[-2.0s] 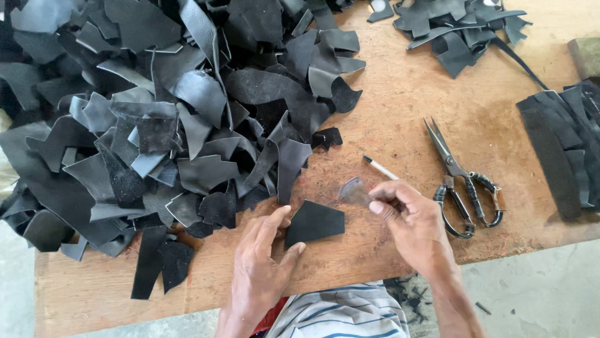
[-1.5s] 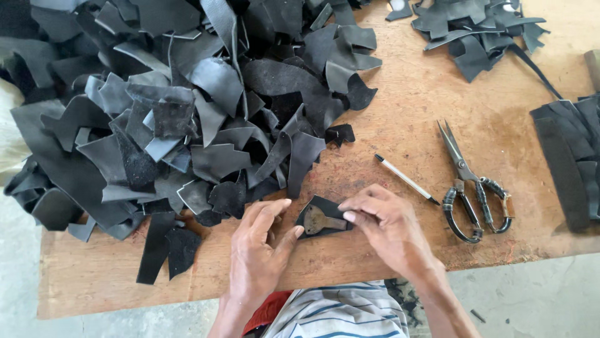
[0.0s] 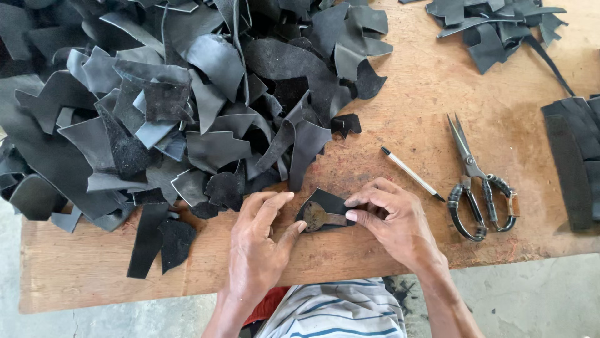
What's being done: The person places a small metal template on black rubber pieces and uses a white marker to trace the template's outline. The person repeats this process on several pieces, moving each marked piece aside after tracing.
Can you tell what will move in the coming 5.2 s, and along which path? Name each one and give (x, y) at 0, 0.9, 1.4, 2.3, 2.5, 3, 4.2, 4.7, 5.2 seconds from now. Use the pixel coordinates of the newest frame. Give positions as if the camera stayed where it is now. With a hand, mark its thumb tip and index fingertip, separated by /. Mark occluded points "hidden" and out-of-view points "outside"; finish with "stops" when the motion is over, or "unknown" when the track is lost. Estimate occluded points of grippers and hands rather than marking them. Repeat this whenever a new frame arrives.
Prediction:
black five-sided rubber piece: (323, 209) (325, 208) (330, 207) (330, 208) (329, 207) (331, 206) (338, 202) (341, 202) (336, 206)
small metal template: (321, 218) (320, 213) (326, 213) (333, 213) (333, 212) (334, 211) (339, 208) (341, 207) (340, 212)
white marker pen with black ends: (412, 174) (411, 170) (399, 192) (351, 207) (352, 206) (349, 204) (337, 226) (331, 225) (338, 211)
left hand: (301, 227)/(289, 193) (339, 262)/(341, 218) (358, 262)/(345, 222) (378, 257)/(361, 217) (379, 256)/(362, 216) (380, 257)/(362, 218) (388, 268)/(375, 229) (391, 269)/(377, 230) (392, 264)/(379, 223)
right hand: (347, 218)/(347, 204) (407, 192)/(418, 166) (378, 196)/(377, 188) (343, 205)/(341, 196) (343, 205)/(344, 196) (345, 206)/(344, 196) (344, 229)/(338, 217) (342, 228)/(339, 217) (341, 212)/(336, 201)

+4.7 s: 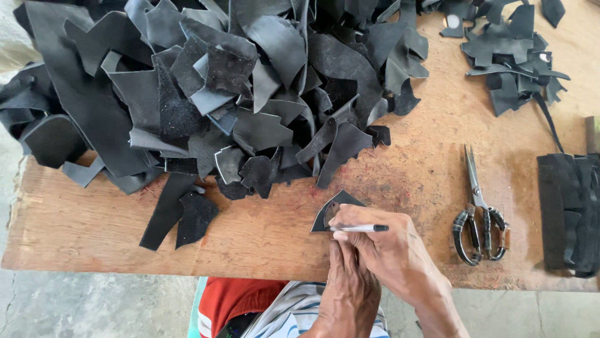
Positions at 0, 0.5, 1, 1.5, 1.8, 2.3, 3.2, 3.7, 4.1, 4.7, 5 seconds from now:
black five-sided rubber piece: (333, 208) (329, 211) (330, 211) (328, 211) (327, 210) (321, 211) (325, 209) (325, 213) (330, 213) (326, 213) (318, 213)
white marker pen with black ends: (359, 228) (366, 215) (376, 206) (368, 211) (374, 202) (367, 205) (372, 216) (377, 229) (390, 233) (372, 226) (359, 207)
left hand: (369, 281)/(363, 242) (372, 277)/(367, 235) (373, 268)/(366, 225) (370, 275)/(364, 234) (359, 269)/(353, 226) (341, 274)/(344, 231) (335, 272)/(342, 230) (333, 277)/(341, 235) (334, 276)/(341, 230) (337, 279)/(341, 236) (335, 279)/(340, 237)
right hand: (342, 233)/(340, 222) (343, 218)/(339, 206) (352, 206)/(351, 200) (343, 213)/(340, 205) (347, 204)/(347, 197) (344, 207)/(343, 196) (352, 215)/(347, 205) (363, 229)/(356, 219) (367, 232)/(366, 221) (353, 225)/(350, 214) (339, 209)/(339, 201)

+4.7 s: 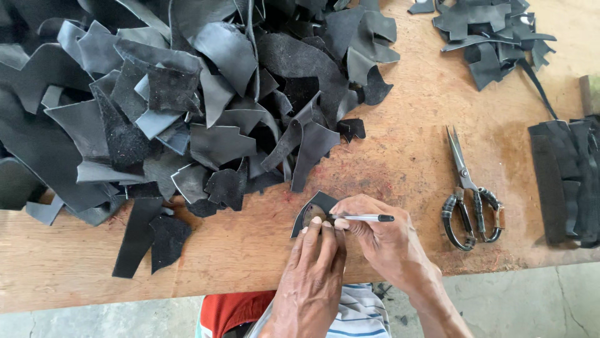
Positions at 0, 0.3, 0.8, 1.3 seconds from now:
white marker pen with black ends: (363, 218) (347, 201) (349, 201) (373, 221)
left hand: (336, 275)/(336, 231) (334, 275)/(335, 231) (326, 270)/(331, 227) (312, 265)/(329, 220)
right hand: (343, 219)/(339, 209) (327, 205)/(326, 197) (331, 207)/(326, 199) (353, 222)/(352, 213)

